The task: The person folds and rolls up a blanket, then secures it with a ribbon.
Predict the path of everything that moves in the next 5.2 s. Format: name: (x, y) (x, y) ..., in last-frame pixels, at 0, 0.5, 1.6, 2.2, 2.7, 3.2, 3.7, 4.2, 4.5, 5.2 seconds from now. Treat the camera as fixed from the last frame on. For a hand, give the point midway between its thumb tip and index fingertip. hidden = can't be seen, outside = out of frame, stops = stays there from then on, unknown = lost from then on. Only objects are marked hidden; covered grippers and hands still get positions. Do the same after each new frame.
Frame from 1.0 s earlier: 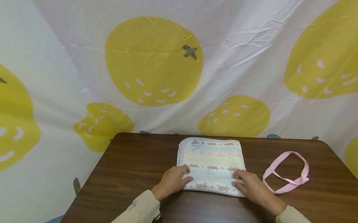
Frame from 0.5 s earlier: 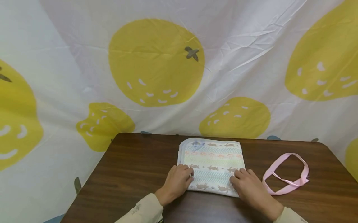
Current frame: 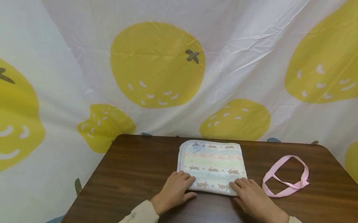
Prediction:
white patterned blanket: (211, 168) (211, 166) (212, 168) (213, 175) (213, 177) (213, 176) (213, 176) (213, 175) stops
left hand: (197, 182) (195, 179) (194, 179) (196, 182) (196, 174) (194, 171) (194, 172) (194, 173) (195, 174) (196, 179)
right hand: (231, 188) (232, 184) (235, 184) (233, 186) (232, 181) (232, 179) (232, 180) (232, 179) (232, 182) (232, 185)

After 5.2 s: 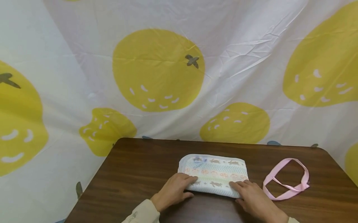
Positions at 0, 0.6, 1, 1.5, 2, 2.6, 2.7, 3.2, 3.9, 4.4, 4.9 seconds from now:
white patterned blanket: (213, 176) (213, 176) (213, 180) (215, 185) (214, 183) (214, 180) (214, 180) (214, 180) (214, 181) (215, 187) (213, 185)
left hand: (197, 182) (196, 182) (196, 185) (196, 189) (195, 178) (199, 175) (200, 177) (200, 180) (198, 180) (196, 183) (196, 175)
right hand: (232, 188) (235, 188) (236, 190) (234, 190) (232, 180) (231, 184) (231, 185) (232, 187) (231, 185) (232, 185) (229, 178)

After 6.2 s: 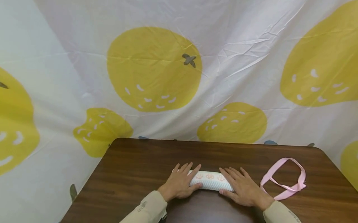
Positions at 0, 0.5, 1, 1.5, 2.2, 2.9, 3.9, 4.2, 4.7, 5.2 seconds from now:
white patterned blanket: (211, 181) (211, 181) (211, 180) (211, 179) (211, 163) stops
left hand: (202, 170) (202, 171) (202, 172) (198, 172) (199, 157) (202, 159) (204, 157) unknown
right hand: (219, 175) (219, 177) (220, 176) (222, 174) (224, 159) (222, 160) (221, 161) (229, 159) (249, 157) (265, 166)

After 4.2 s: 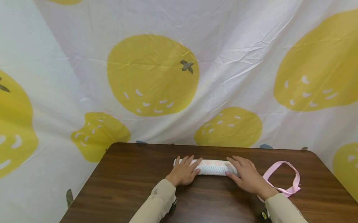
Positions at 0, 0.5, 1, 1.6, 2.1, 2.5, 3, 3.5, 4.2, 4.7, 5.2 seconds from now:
pink satin ribbon: (266, 177) (266, 177) (266, 177) (261, 181) (260, 183) (251, 185) (234, 193) (217, 194) (211, 192) (209, 186) (211, 183)
right hand: (226, 162) (246, 160) (261, 168) (257, 186) (256, 190) (248, 188) (236, 190) (221, 187) (222, 185) (238, 179) unknown

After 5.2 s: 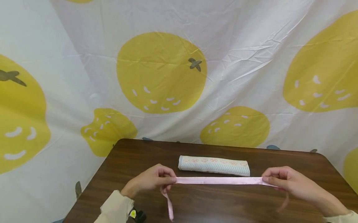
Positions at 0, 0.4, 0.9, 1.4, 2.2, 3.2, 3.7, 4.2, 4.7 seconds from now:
pink satin ribbon: (217, 180) (217, 182) (215, 187) (216, 191) stops
left hand: (178, 179) (167, 178) (156, 179) (150, 178) (149, 178) (151, 165) (178, 160) (198, 160) (205, 161)

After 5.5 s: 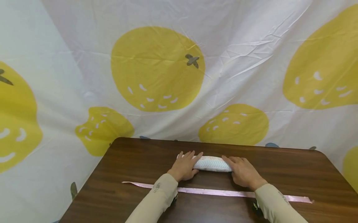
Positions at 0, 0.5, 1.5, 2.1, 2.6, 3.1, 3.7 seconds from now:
white patterned blanket: (213, 164) (212, 164) (207, 169) (215, 177) (219, 182) (218, 185) (218, 185)
left hand: (201, 158) (197, 156) (197, 154) (213, 158) (219, 161) (217, 163) (217, 165)
right hand: (228, 161) (226, 162) (218, 184) (212, 200) (211, 209) stops

